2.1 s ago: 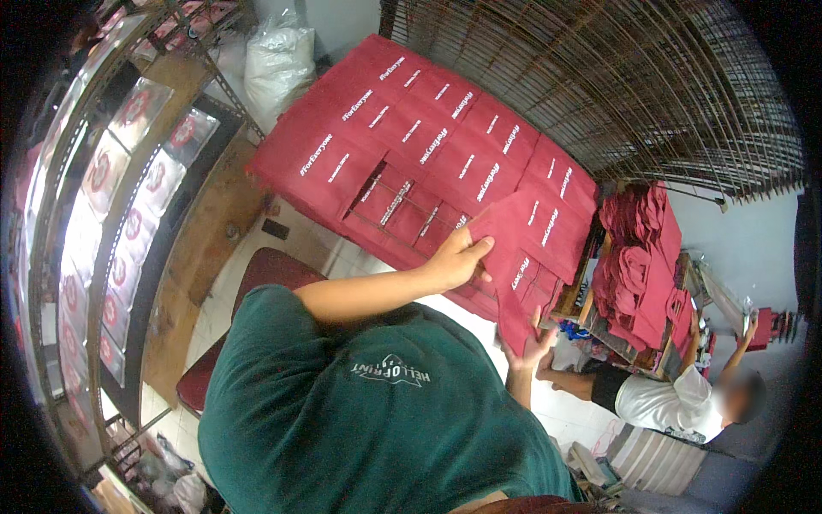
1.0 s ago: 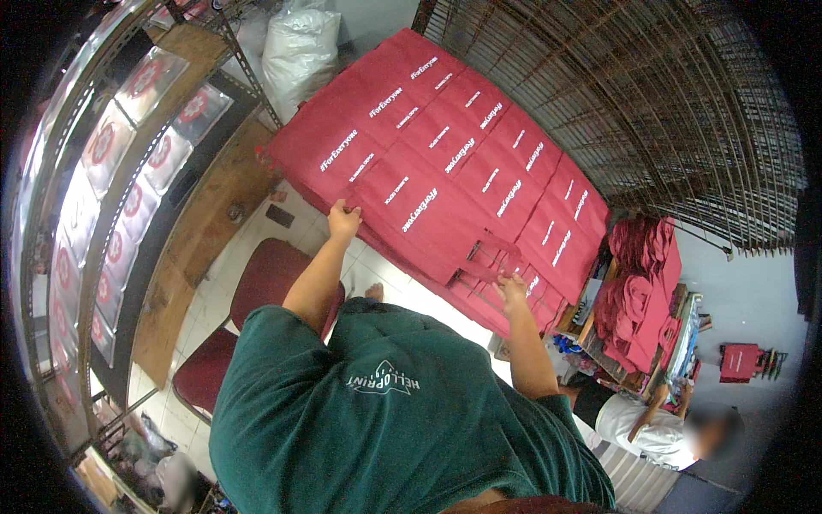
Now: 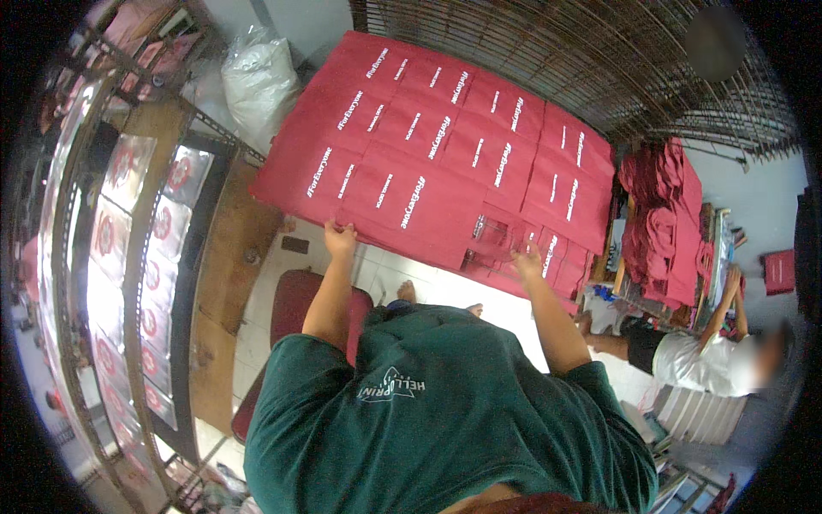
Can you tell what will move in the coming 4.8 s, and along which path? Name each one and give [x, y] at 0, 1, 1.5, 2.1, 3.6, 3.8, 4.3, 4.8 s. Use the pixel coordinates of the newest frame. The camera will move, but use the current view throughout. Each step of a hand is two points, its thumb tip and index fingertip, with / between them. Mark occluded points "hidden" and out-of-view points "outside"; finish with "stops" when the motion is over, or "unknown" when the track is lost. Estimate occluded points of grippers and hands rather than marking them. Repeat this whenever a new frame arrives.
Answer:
red printed tote bag: hidden hidden [728, 296] [700, 278] [605, 305] [570, 284] [498, 234] [482, 230]
left hand: [351, 223]/[337, 217] [419, 285]/[409, 275] [435, 311]/[423, 299] [410, 312]/[401, 301] [544, 296]/[547, 256] [495, 275]/[491, 235] [429, 246]/[424, 218] [419, 242]/[417, 229]
right hand: [510, 253]/[522, 242] [565, 330]/[569, 323] [651, 307]/[653, 305] [684, 282]/[687, 292] [636, 325]/[623, 308] [602, 304]/[601, 293] [564, 267]/[565, 261] [556, 275]/[565, 271]

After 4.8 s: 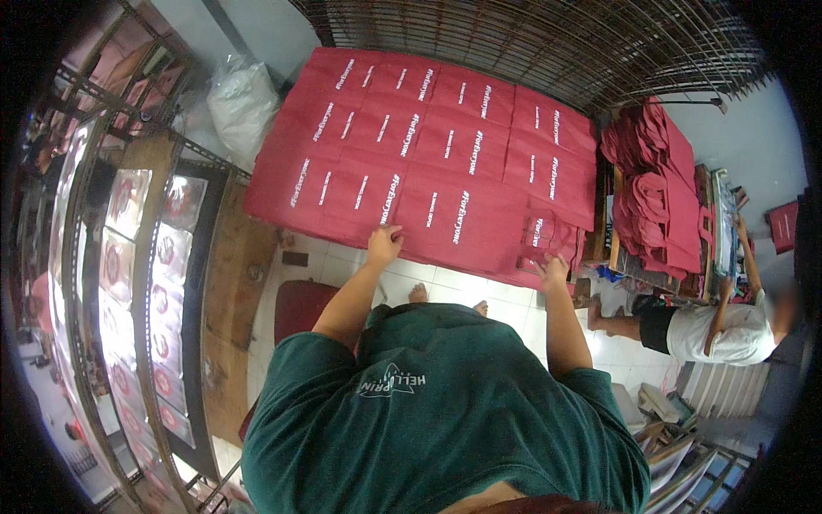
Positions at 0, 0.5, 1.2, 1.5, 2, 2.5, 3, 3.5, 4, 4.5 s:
red printed tote bag: [719, 239] [719, 239] [719, 239] [719, 239] [693, 227] [660, 214] [664, 230] [634, 266] [561, 280] [528, 242]
left hand: [402, 238]/[398, 227] [396, 239]/[396, 226] [391, 238]/[390, 226] [387, 245]/[380, 229] [374, 294]/[362, 289] [454, 290]/[446, 279] [570, 255]/[573, 275] [621, 273]/[620, 257] [542, 280]/[539, 241] [478, 262]/[468, 236]
right hand: [546, 256]/[557, 252] [545, 258]/[552, 251] [538, 259]/[544, 256] [543, 269]/[556, 269] [662, 292]/[658, 293] [662, 231]/[659, 230] [744, 271]/[748, 236] [692, 316]/[682, 294] [617, 289]/[611, 271] [572, 271]/[574, 265]

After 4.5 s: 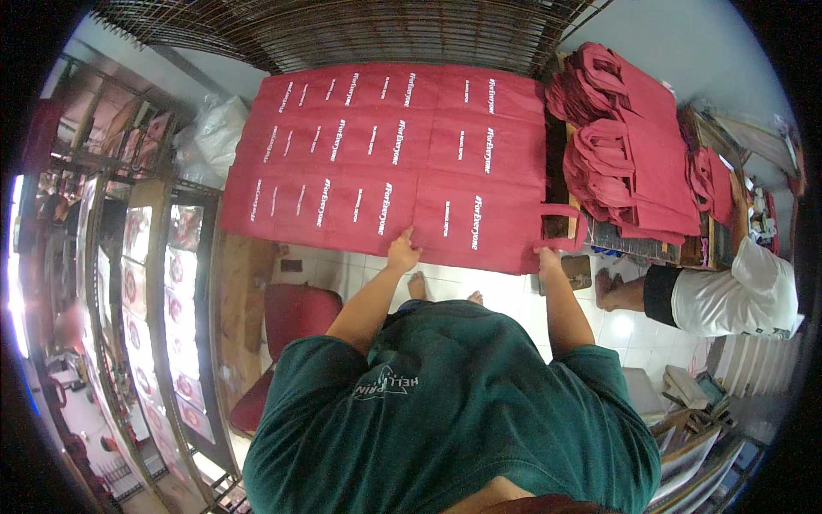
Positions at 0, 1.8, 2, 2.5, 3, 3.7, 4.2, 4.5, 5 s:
wire drying rack shelf: hidden hidden hidden [392, 5] [395, 10] [373, 150] [374, 144] stops
red printed tote bag: [719, 184] [719, 184] [719, 184] [719, 184] [719, 184] [719, 184] [719, 184] [719, 184] [649, 161]
left hand: [420, 250]/[408, 226] [420, 250]/[416, 228] [420, 250]/[414, 228] [444, 44]/[435, 34] outside [419, 225]/[424, 233] [410, 297]/[399, 289] [361, 304]/[353, 302] [406, 291]/[399, 280]
right hand: [535, 248]/[540, 241] [541, 290]/[565, 283] [527, 368]/[533, 351] [541, 297]/[547, 292] [540, 355]/[546, 351] [573, 304]/[577, 296] [616, 282]/[625, 279] [689, 245]/[678, 242] [688, 171]/[686, 159]

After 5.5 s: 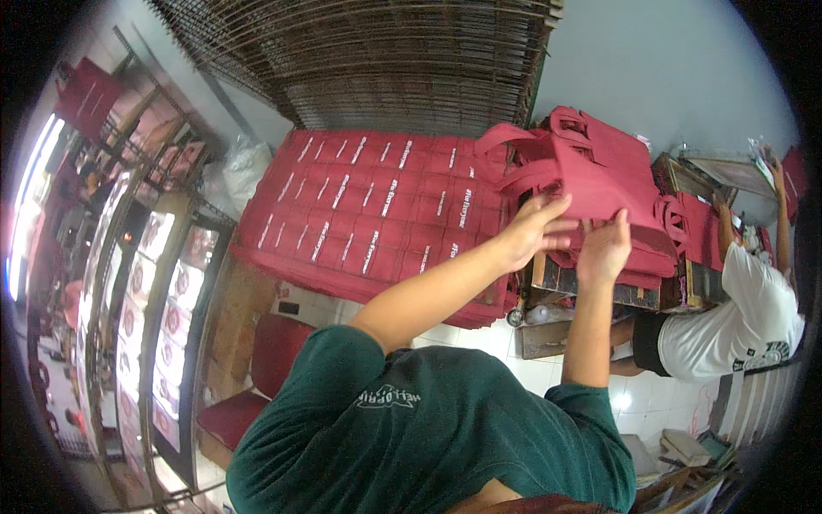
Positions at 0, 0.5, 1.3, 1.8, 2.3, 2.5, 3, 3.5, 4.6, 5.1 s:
red printed tote bag: [595, 177] [472, 265] [390, 184] [333, 133] [313, 138] [300, 138] [189, 180] [261, 152] [310, 147] [307, 146]
left hand: [565, 210]/[561, 192] [440, 255]/[410, 196] [346, 235]/[349, 231] [387, 220]/[404, 204] [367, 206]/[379, 212] [351, 207]/[363, 215] [274, 263]/[280, 263] [314, 399]/[316, 402] [291, 388]/[295, 391] [300, 377]/[303, 381]
right hand: [624, 209]/[616, 194] [557, 281]/[538, 271] [473, 154]/[476, 105] [392, 22]/outside [379, 33]/[384, 8] [362, 46]/[354, 26] [237, 129]/[218, 140] [300, 147]/[304, 131] [339, 151]/[348, 140] [351, 173]/[356, 160]

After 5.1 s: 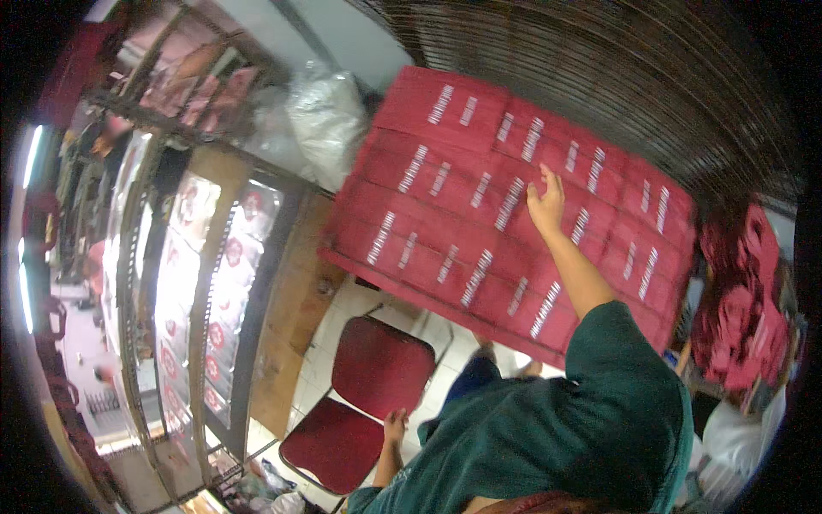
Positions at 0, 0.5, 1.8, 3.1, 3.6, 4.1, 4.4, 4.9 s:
red printed tote bag: hidden hidden hidden [579, 167] [532, 136] stops
left hand: [404, 410]/[404, 411] [431, 386]/[431, 384] [705, 397]/[713, 394] [513, 193]/[496, 168] [422, 357]/[412, 350] [421, 373]/[416, 370] [423, 373]/[416, 369] [413, 393]/[407, 387]
right hand: [533, 185]/[544, 166] [741, 343]/[753, 340] unknown

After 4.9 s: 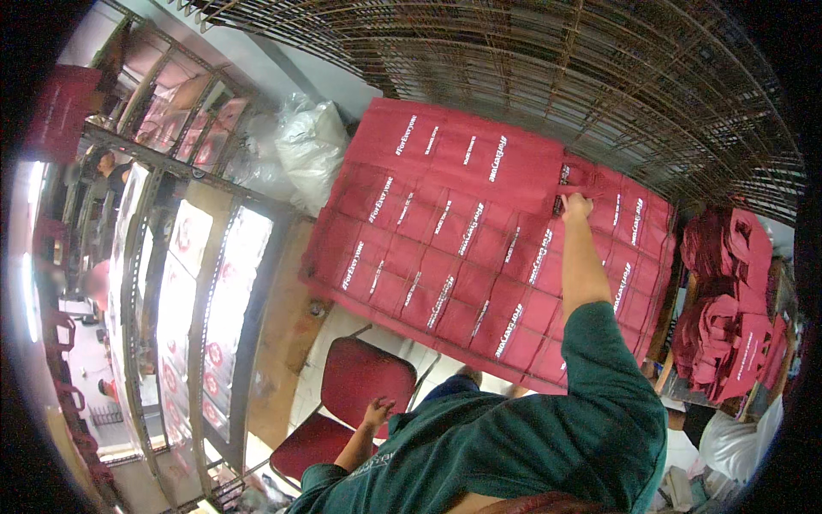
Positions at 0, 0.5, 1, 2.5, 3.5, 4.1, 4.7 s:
red printed tote bag: [746, 353] [746, 353] [746, 353] [742, 356] [681, 381] [624, 225] [590, 215]
left hand: [392, 401]/[387, 395] [399, 402]/[394, 394] [398, 402]/[394, 393] [541, 384]/[542, 368] [634, 367]/[644, 338] [560, 210]/[553, 185] [534, 188]/[518, 160]
right hand: [578, 192]/[583, 185] [570, 195]/[579, 189] [579, 202]/[583, 202] [741, 394]/[743, 387] [716, 449]/[714, 428] [675, 298]/[662, 281] [664, 239]/[662, 215]

